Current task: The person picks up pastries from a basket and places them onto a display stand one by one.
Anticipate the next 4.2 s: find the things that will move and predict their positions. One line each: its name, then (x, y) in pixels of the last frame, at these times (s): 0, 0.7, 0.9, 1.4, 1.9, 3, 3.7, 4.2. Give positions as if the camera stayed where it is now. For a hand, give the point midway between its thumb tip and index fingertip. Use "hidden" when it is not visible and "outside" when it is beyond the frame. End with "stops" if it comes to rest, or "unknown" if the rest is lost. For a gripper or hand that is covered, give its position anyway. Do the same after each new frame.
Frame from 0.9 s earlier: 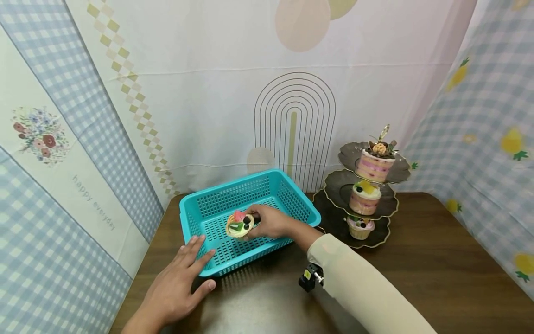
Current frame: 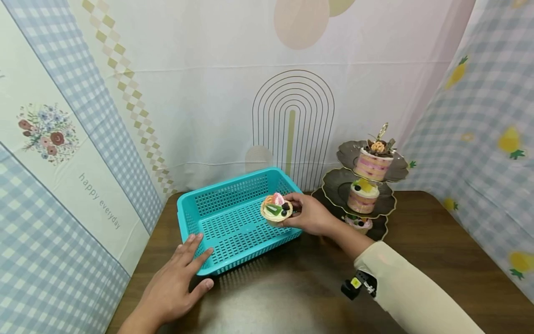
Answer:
fruit-topped cream cupcake: (276, 210) (304, 218) (312, 220) (325, 227) (337, 230) (340, 226) (337, 226) (336, 225)
right hand: (281, 213) (309, 220) (316, 222) (330, 230) (340, 234) (342, 231) stops

